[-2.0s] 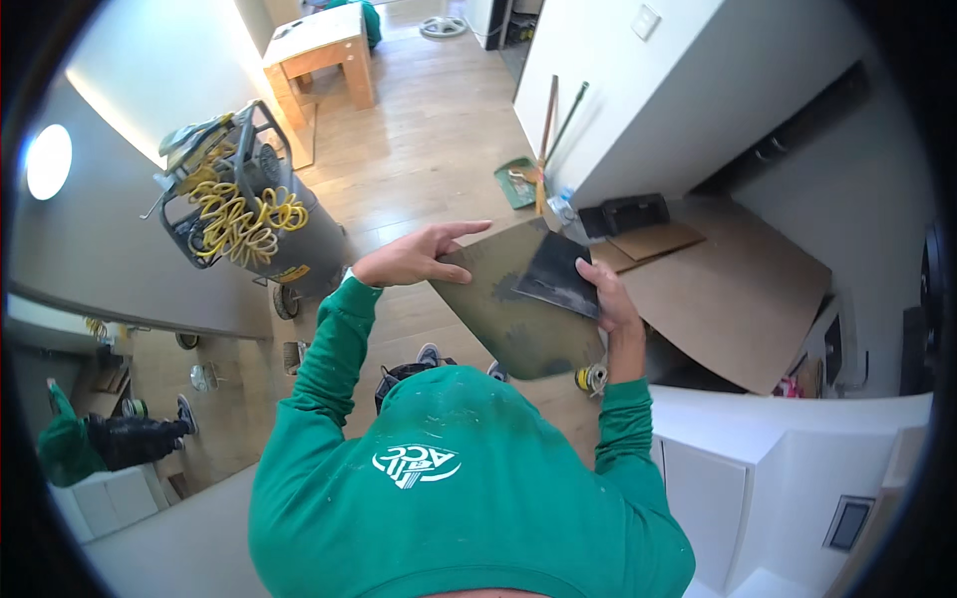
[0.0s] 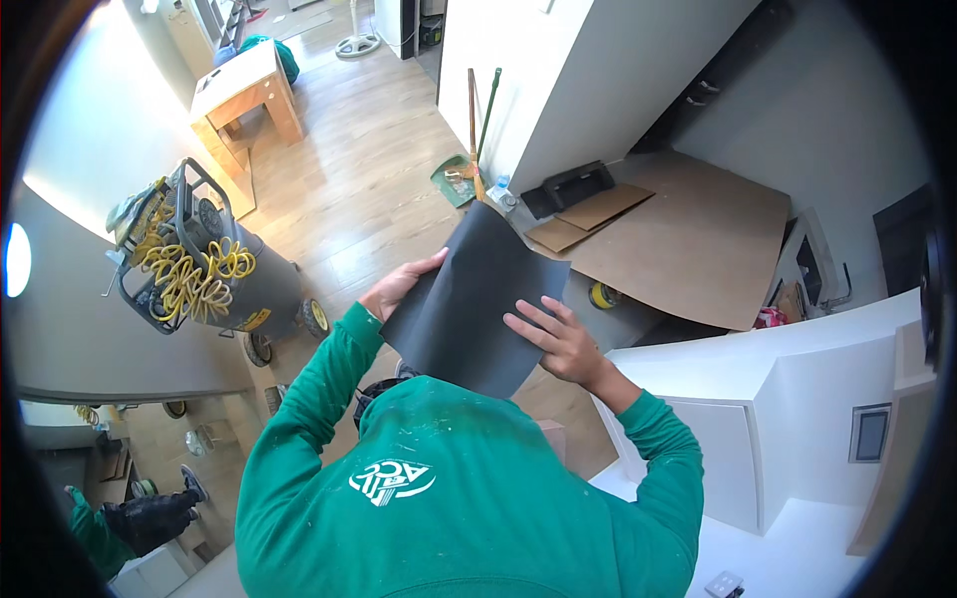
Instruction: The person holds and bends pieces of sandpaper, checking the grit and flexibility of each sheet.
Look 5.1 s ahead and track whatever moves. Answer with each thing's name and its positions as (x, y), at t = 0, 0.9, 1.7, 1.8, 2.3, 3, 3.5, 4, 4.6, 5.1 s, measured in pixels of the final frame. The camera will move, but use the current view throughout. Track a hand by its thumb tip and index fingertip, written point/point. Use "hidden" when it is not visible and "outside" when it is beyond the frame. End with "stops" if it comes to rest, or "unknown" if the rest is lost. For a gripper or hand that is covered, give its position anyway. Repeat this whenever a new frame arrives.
large sandpaper sheet, dark gray with olive backing: (476, 303) (488, 284) (463, 289) (470, 293) (460, 284) (504, 318) (482, 328) (490, 347) (480, 359) (472, 323)
small dark rectangular sheet: hidden (571, 259) (533, 284) (598, 312) (765, 392) (764, 411) (761, 394) stops
left hand: (438, 252)/(458, 267) (460, 299)/(452, 266) (451, 295)/(451, 289) (453, 292)/(453, 290) (439, 308)/(433, 301) (473, 324)/(472, 321) (408, 296)/(426, 298) (426, 326)/(438, 311) (414, 350)/(427, 340) (454, 340)/(465, 321)
right hand: (537, 348)/(529, 339) (545, 289)/(544, 280) (524, 287)/(537, 284) (528, 300)/(538, 297) (763, 407)/(775, 404) (748, 378)/(752, 372) (529, 325)/(531, 299) (527, 347)/(518, 325) (532, 355)/(522, 343) (509, 266)/(493, 260)

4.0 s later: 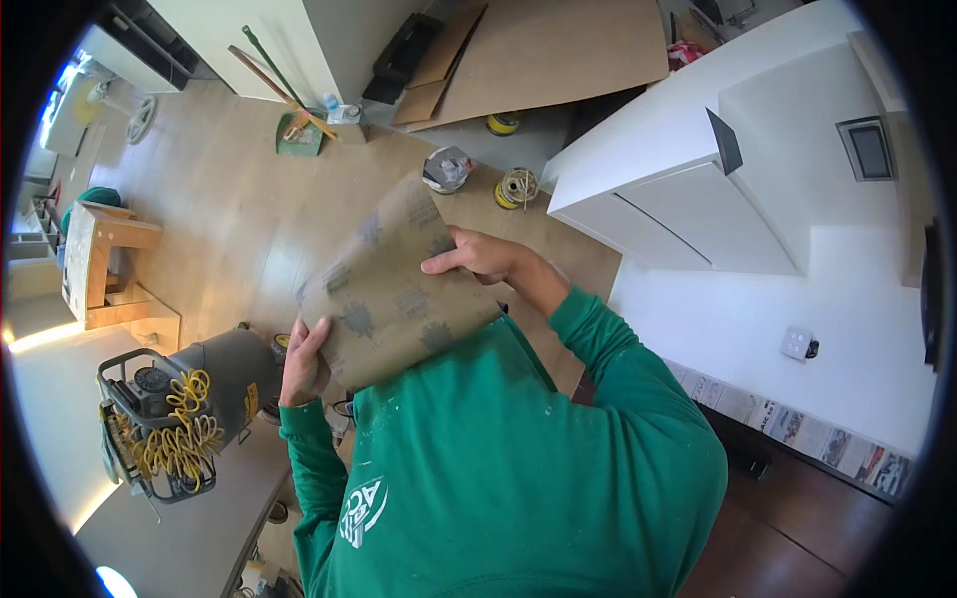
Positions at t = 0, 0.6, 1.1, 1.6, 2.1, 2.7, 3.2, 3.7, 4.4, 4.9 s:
large sandpaper sheet, dark gray with olive backing: (395, 289) (403, 299) (354, 290) (346, 268) (316, 293) (305, 305) (303, 309) (304, 304) (326, 302) (321, 315)
left hand: (326, 324)/(329, 295) (345, 340)/(349, 320) (353, 320)/(353, 288) (341, 287)/(324, 275) (305, 276)/(291, 264) (293, 286)/(285, 279) (271, 294)/(262, 291) (269, 294)/(259, 290) (238, 271)/(265, 274) (253, 260)/(275, 266)
right hand: (424, 266)/(406, 243) (445, 255)/(428, 251) (334, 215)/(321, 218) (362, 235)/(345, 214) (321, 247)/(310, 205) (310, 233)/(306, 220) (305, 227)/(302, 216) (303, 220)/(301, 212) (320, 194)/(320, 189) (338, 260)/(339, 259)

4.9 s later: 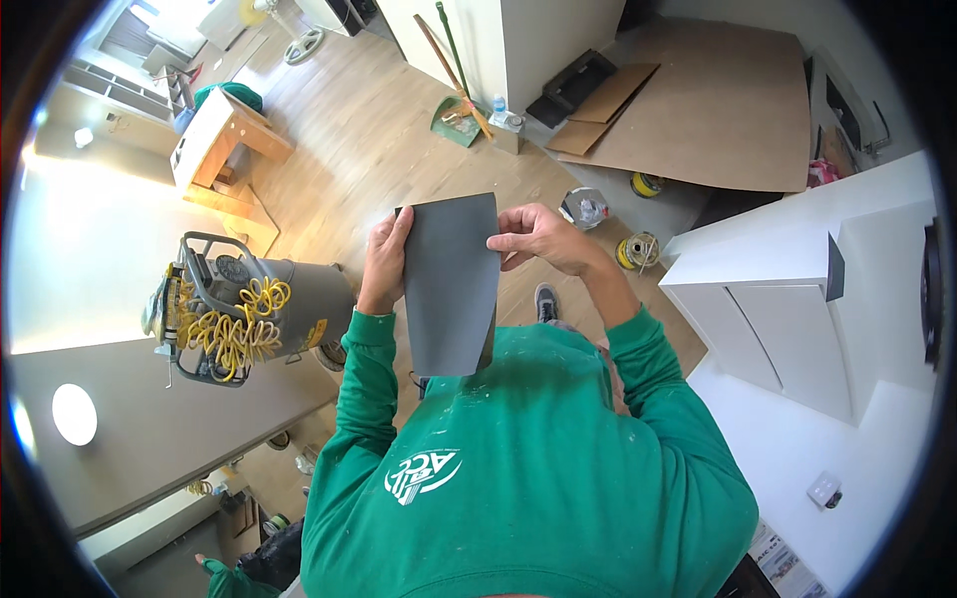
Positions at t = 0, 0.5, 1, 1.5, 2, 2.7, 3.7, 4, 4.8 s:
large sandpaper sheet, dark gray with olive backing: (450, 284) (453, 249) (448, 240) (455, 238) (480, 206) (482, 200) (528, 200) (512, 302) (467, 275)
left hand: (406, 209)/(424, 224) (438, 271)/(442, 257) (442, 265)/(444, 258) (446, 262)/(450, 254) (445, 251)/(456, 248) (429, 243)/(449, 240) (492, 254)/(485, 264) (471, 296)/(466, 291) (410, 250)/(409, 237)
right hand: (491, 243)/(489, 244) (491, 217)/(501, 222) (491, 235)/(487, 233) (498, 237)/(499, 243) (509, 229)/(505, 222) (506, 248)/(502, 242) (525, 256)/(520, 256) (507, 276)/(498, 231) (481, 236)/(486, 227)

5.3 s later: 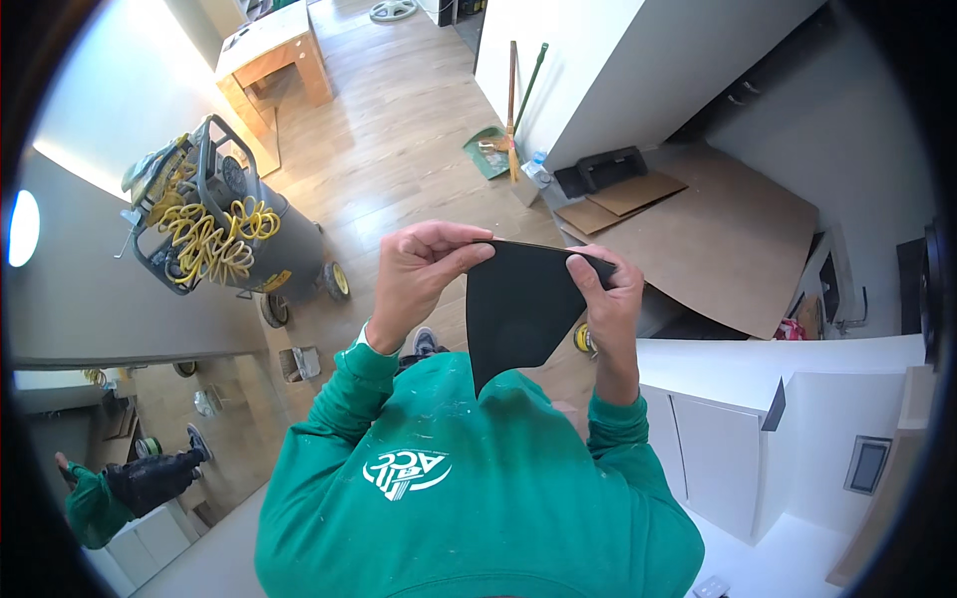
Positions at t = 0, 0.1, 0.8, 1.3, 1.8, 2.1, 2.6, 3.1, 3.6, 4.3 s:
large sandpaper sheet, dark gray with olive backing: (526, 303) (528, 305) (523, 291) (536, 301) (542, 306) (542, 305) (525, 285) (511, 261) (512, 249) (535, 242)
left hand: (481, 248)/(484, 233) (484, 250)/(488, 234) (477, 227)/(479, 218) (490, 234)/(489, 210) (500, 242)/(498, 214) (499, 236)/(498, 209) (479, 220)/(477, 203) (454, 204)/(453, 190) (446, 186)/(443, 174) (480, 209)/(488, 206)
right hand: (568, 259)/(564, 254) (572, 259)/(567, 255) (576, 238)/(567, 236) (586, 228)/(574, 223) (603, 232)/(590, 224) (604, 230)/(589, 222) (580, 217)/(579, 243) (561, 241)/(549, 230) (541, 257)/(532, 246) (559, 258)/(556, 248)

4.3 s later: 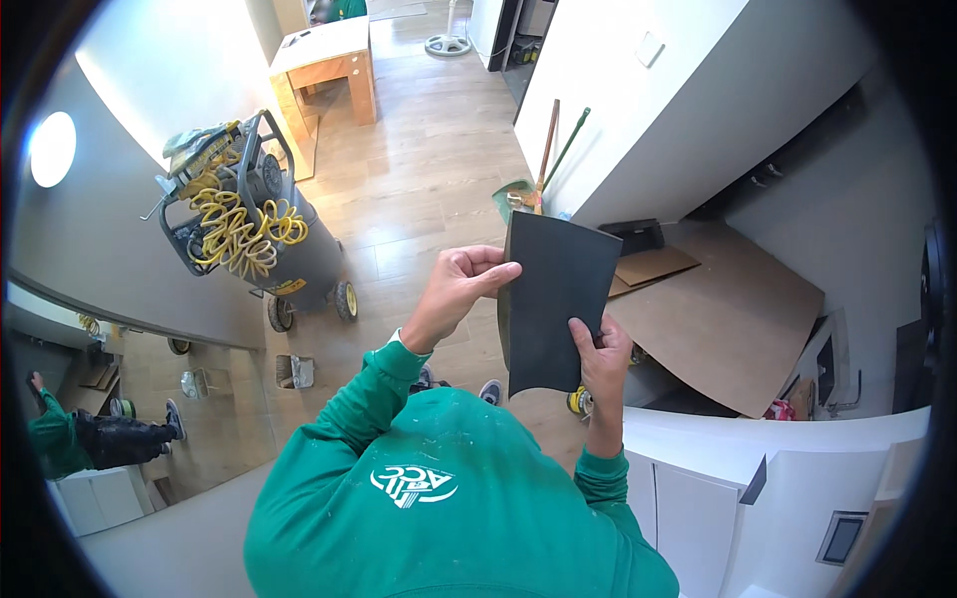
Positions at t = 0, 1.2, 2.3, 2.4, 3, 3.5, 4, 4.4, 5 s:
large sandpaper sheet, dark gray with olive backing: (555, 302) (557, 299) (568, 302) (551, 279) (544, 286) (545, 280) (531, 276) (506, 314) (500, 347)
left hand: (512, 264)/(518, 262) (513, 274)/(516, 274) (510, 316)/(508, 316) (505, 309)/(502, 311) (504, 339)/(501, 332) (503, 343)/(499, 345) (500, 340)/(500, 337) (493, 283)/(489, 233) (527, 306)/(514, 305)
right hand: (574, 320)/(572, 311) (576, 315)/(575, 308) (592, 324)/(588, 306) (569, 335)/(569, 318) (564, 336)/(569, 330) (563, 331)/(566, 324) (557, 327)/(561, 322) (548, 336)/(552, 321) (564, 312)/(557, 315)

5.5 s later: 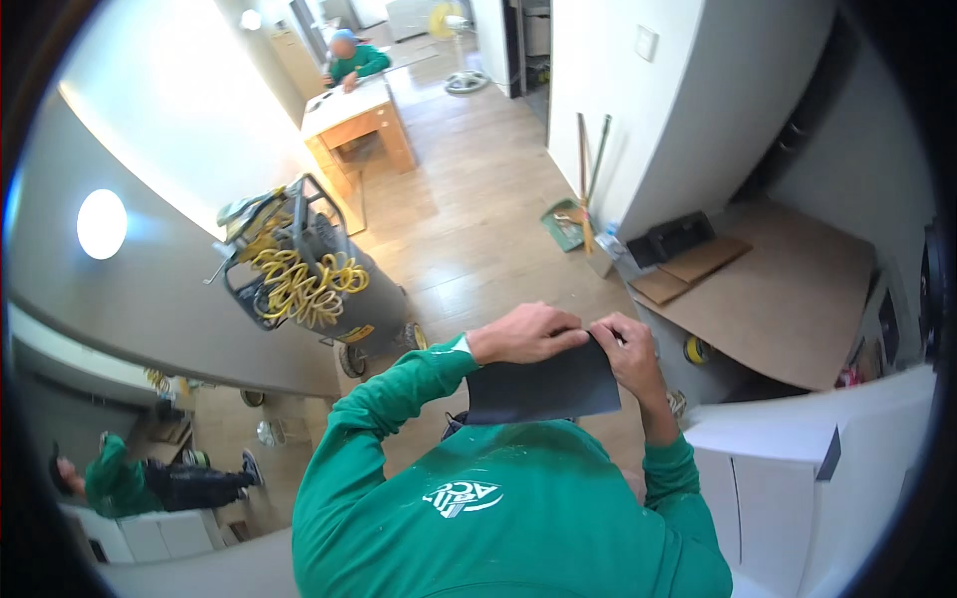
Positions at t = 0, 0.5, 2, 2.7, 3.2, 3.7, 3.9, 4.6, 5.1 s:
large sandpaper sheet, dark gray with olive backing: (541, 383) (512, 381) (598, 590) (618, 537) (680, 448) (705, 425) (708, 439) (616, 403) (618, 396)
left hand: (582, 336)/(572, 336) (539, 338)/(518, 342) (616, 561)/(606, 550) (633, 512)/(625, 501) (626, 368)/(652, 370) (674, 424)/(699, 431) (690, 434)/(702, 437) (602, 415)/(602, 405) (602, 414)/(601, 402)
right hand: (594, 327)/(595, 329) (563, 326)/(562, 335) (643, 597)/outside (668, 537)/(655, 545) (723, 476)/(716, 471) (726, 460)/(733, 456) (718, 469)/(730, 466) (803, 478)/(832, 471) (815, 493)/(815, 484)

